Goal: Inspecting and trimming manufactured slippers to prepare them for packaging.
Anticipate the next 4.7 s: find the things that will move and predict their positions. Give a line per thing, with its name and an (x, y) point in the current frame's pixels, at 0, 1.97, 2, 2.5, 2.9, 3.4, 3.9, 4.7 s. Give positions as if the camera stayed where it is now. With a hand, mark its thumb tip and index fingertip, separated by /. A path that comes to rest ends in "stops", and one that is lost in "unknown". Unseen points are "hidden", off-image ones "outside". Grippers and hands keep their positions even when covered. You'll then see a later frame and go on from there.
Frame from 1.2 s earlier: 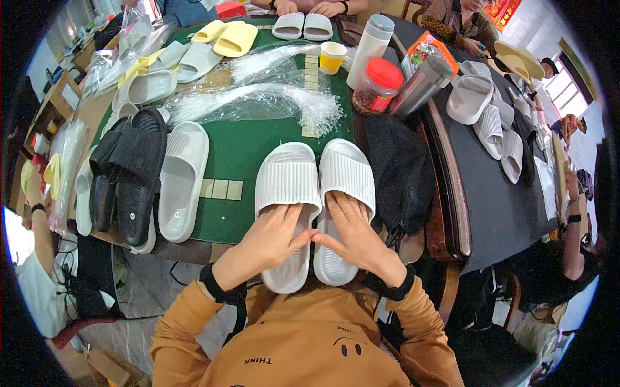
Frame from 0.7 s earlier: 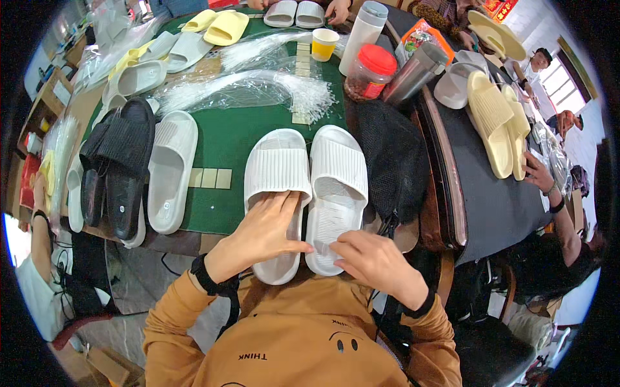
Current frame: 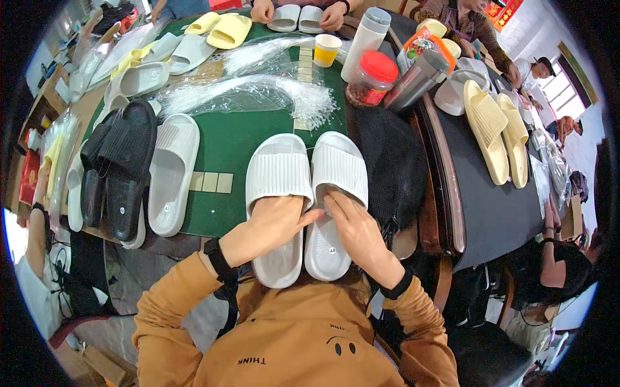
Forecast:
thin clear plastic loop tie: (309, 148) (294, 129) (294, 130) (311, 131) (299, 140) (306, 131) (305, 134) (303, 135)
left hand: (322, 217)/(297, 203) (319, 210)/(300, 207) (318, 211)/(300, 207) (297, 227)/(298, 199) (291, 146)/(295, 126) (302, 131)/(301, 133) (301, 137)/(301, 134) (297, 139)/(297, 135)
right hand: (339, 220)/(332, 198) (304, 128)/(296, 124) (303, 129)/(295, 126) (317, 124)/(309, 120) (305, 136)/(298, 131) (316, 126)/(315, 122) (310, 131)/(309, 128) (308, 136)/(309, 136)

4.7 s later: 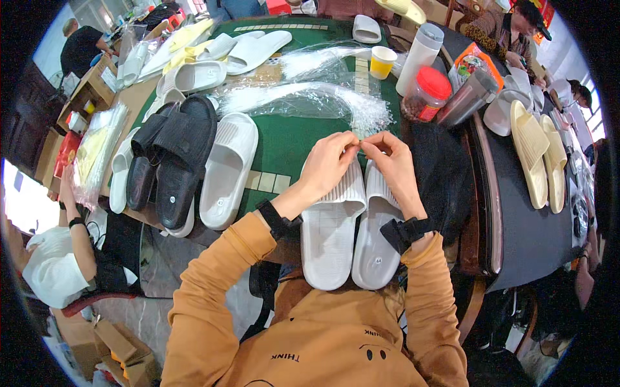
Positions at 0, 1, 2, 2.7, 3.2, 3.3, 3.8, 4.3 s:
right hand: (363, 147)/(364, 146) (363, 146)/(364, 146) (364, 148)/(366, 146) (359, 146)/(369, 141) (251, 363)/(214, 343) outside/(193, 377) outside outside

